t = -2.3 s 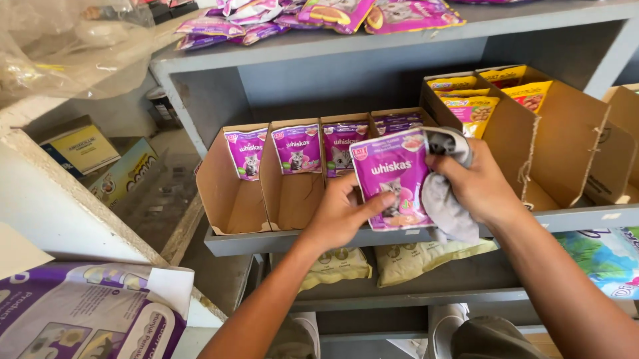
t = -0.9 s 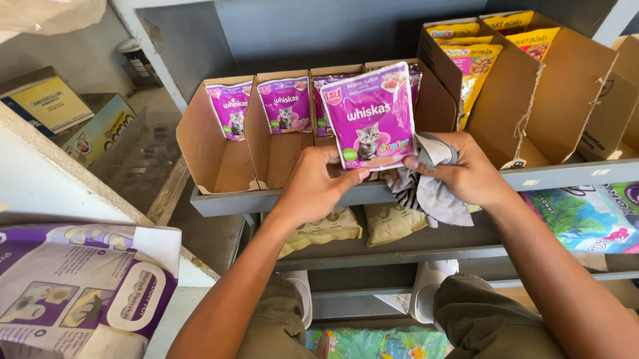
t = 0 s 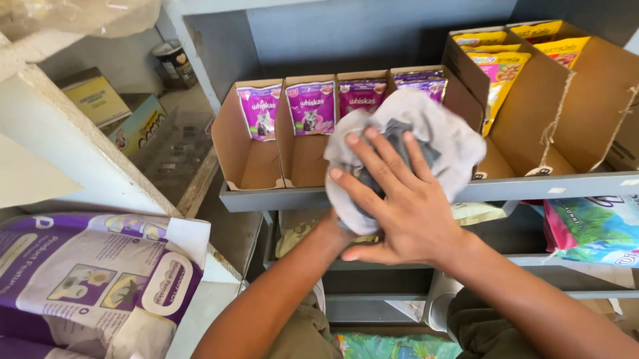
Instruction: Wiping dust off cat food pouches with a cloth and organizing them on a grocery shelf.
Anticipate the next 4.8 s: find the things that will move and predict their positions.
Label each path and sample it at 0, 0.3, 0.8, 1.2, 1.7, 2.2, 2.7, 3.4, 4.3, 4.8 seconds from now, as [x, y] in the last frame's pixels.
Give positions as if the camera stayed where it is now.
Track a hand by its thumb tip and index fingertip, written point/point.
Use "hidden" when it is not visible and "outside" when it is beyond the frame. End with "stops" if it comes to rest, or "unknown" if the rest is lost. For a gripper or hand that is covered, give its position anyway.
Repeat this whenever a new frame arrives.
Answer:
purple Whiskas pouch: [425, 105] [432, 98] [375, 130] [358, 143] [338, 158] [384, 148] [355, 151] [362, 144] [355, 160] [342, 167]
grey striped cloth: [399, 155] [387, 172] [376, 176] [365, 165] [367, 165] [361, 203] [375, 183] [362, 201] [352, 230] [393, 220]
left hand: [344, 232]/[361, 153] [317, 186]/[347, 138] [364, 131]/[410, 113] [350, 149]/[381, 130] [344, 147]/[399, 124] [348, 153]/[410, 124] [332, 133]/[403, 109] [335, 175]/[396, 107] [306, 123]/[366, 108] [293, 132]/[337, 97]
right hand: [363, 233]/[356, 152] [372, 201]/[374, 152] [360, 220]/[348, 184] [353, 211]/[345, 161] [354, 206]/[350, 162] [351, 234]/[337, 186] [370, 227]/[361, 182] [361, 236]/[350, 188] [354, 263]/[340, 229] [401, 181]/[384, 183]

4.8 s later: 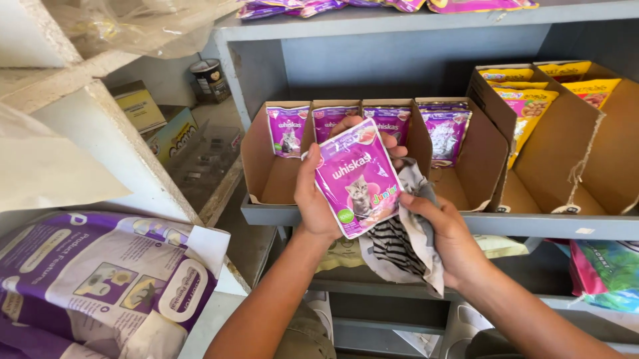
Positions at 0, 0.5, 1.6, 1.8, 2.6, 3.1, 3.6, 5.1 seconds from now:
purple Whiskas pouch: [357, 178] [353, 165] [380, 166] [383, 161] [382, 170] [372, 161] [346, 167] [336, 168]
grey striped cloth: [404, 234] [497, 158] [388, 212] [392, 210] [379, 222] [370, 214] [373, 227] [365, 228]
left hand: [314, 143]/[357, 114] [299, 143]/[368, 118] [357, 163]/[405, 157] [357, 164]/[417, 168] [340, 149]/[411, 141] [322, 154]/[392, 124] [312, 157]/[359, 108] [304, 150]/[356, 131]
right hand: [414, 197]/[397, 198] [504, 167]/[512, 128] [368, 249]/[377, 211] [368, 258]/[368, 221] [364, 266]/[364, 218] [363, 253]/[366, 200] [365, 251]/[377, 200] [360, 262]/[360, 216]

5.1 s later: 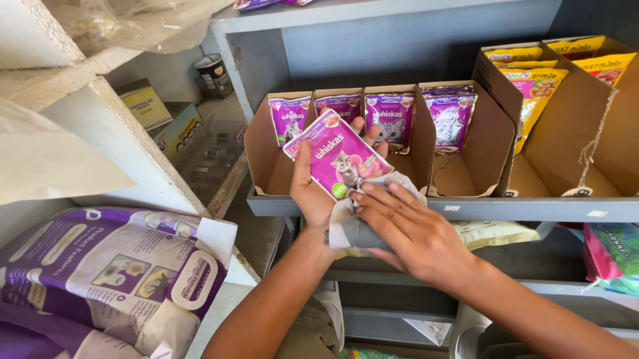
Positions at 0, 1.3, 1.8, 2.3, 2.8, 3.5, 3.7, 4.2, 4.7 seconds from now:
purple Whiskas pouch: [338, 160] [341, 161] [345, 162] [340, 162] [353, 173] [401, 141] [383, 151] [365, 168] [383, 154]
grey striped cloth: [367, 217] [367, 246] [370, 261] [373, 246] [413, 224] [386, 200] [383, 201] [401, 184] [373, 205]
left hand: [306, 142]/[356, 122] [303, 149]/[343, 112] [310, 147]/[349, 111] [307, 147]/[343, 108] [324, 150]/[360, 111] [344, 169]/[380, 155] [344, 171]/[377, 155] [364, 168]/[392, 150] [355, 157]/[414, 130]
right hand: [364, 251]/[362, 205] [365, 261]/[370, 211] [369, 280]/[368, 225] [368, 260]/[378, 213] [418, 216]/[434, 169] [366, 230]/[375, 171] [357, 233]/[367, 177] [391, 192]/[415, 143] [349, 241]/[358, 189]

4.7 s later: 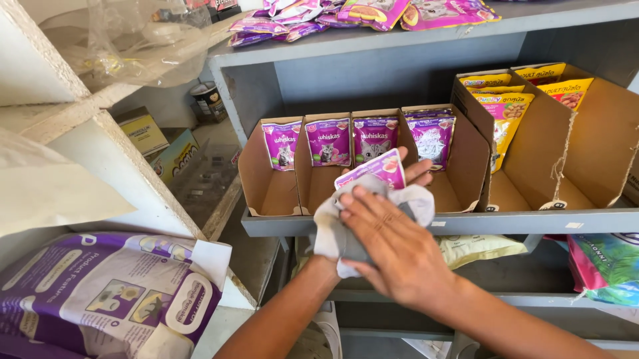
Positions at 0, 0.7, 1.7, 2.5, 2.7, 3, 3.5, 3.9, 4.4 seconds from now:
purple Whiskas pouch: [373, 172] [377, 177] [326, 188] [348, 197] [351, 186] [354, 167] [396, 203] [372, 190] [387, 174]
grey striped cloth: [364, 221] [372, 233] [375, 240] [376, 218] [373, 223] [387, 220] [444, 254] [405, 199] [380, 236]
left hand: [347, 174]/[402, 148] [351, 168]/[397, 151] [271, 172]/[328, 137] [363, 185]/[382, 162] [363, 177]/[381, 165] [339, 178]/[355, 155] [395, 194]/[396, 181] [375, 200]/[394, 177] [369, 174]/[392, 144]
right hand: [342, 256]/[350, 206] [357, 264]/[360, 213] [366, 252]/[373, 206] [371, 230]/[376, 181] [370, 246]/[364, 198] [377, 238]/[372, 179] [439, 199]/[428, 195] [395, 236]/[403, 179] [368, 271]/[356, 204]

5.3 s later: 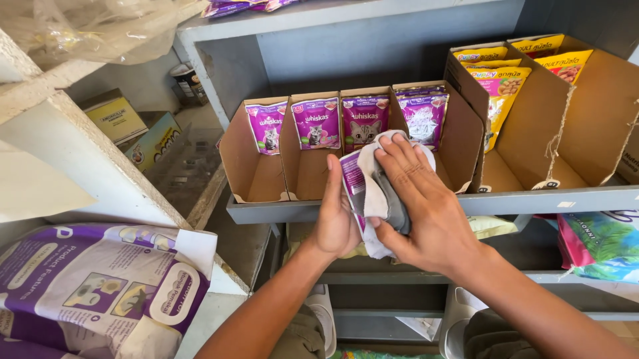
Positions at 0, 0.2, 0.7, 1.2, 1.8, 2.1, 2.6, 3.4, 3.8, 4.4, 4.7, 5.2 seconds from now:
purple Whiskas pouch: [354, 184] [370, 150] [363, 157] [341, 164] [358, 162] [342, 165] [338, 166] [322, 168] [304, 164] [319, 167] [320, 167] [327, 168]
grey striped cloth: [387, 194] [380, 207] [373, 211] [381, 200] [388, 195] [381, 206] [362, 231] [359, 241] [409, 197] [367, 210] [369, 202] [390, 191]
left hand: [328, 160]/[384, 148] [328, 157]/[397, 150] [318, 152]/[378, 125] [298, 149]/[347, 110] [349, 167]/[381, 130] [314, 159]/[356, 121] [309, 153]/[329, 112] [289, 158]/[314, 118] [267, 154]/[285, 115] [279, 155]/[300, 119] [280, 156]/[303, 120] [286, 154]/[308, 118]
right hand: [373, 224]/[377, 154] [366, 245]/[351, 179] [356, 254]/[342, 187] [363, 234]/[358, 168] [368, 230]/[362, 165] [366, 248]/[348, 187] [354, 270]/[342, 207] [356, 248]/[353, 188] [409, 191]/[405, 180] [355, 234]/[356, 188] [365, 233]/[354, 184] [389, 201]/[395, 153]

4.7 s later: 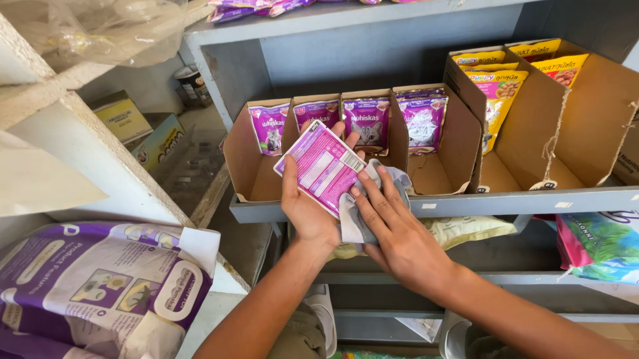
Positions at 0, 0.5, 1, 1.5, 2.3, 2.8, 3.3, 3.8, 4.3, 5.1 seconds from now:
purple Whiskas pouch: [321, 170] [328, 171] [319, 171] [320, 173] [342, 168] [356, 165] [377, 162] [397, 160] [358, 163] [369, 162]
grey striped cloth: [369, 204] [390, 193] [371, 191] [405, 205] [384, 189] [361, 217] [374, 208] [402, 227] [436, 179] [412, 181]
left hand: [283, 159]/[305, 125] [289, 157]/[310, 122] [279, 161]/[305, 127] [279, 155]/[316, 126] [333, 170]/[362, 146] [330, 166]/[375, 147] [333, 165]/[376, 149] [351, 168]/[329, 124] [329, 156]/[364, 152] [349, 166]/[368, 144]
right hand: [366, 235]/[355, 187] [389, 203]/[395, 156] [367, 224]/[359, 187] [412, 199]/[397, 164] [359, 226]/[349, 187] [346, 260]/[333, 212] [359, 240]/[353, 187] [417, 195]/[416, 183] [402, 211]/[438, 163] [389, 196]/[404, 145]

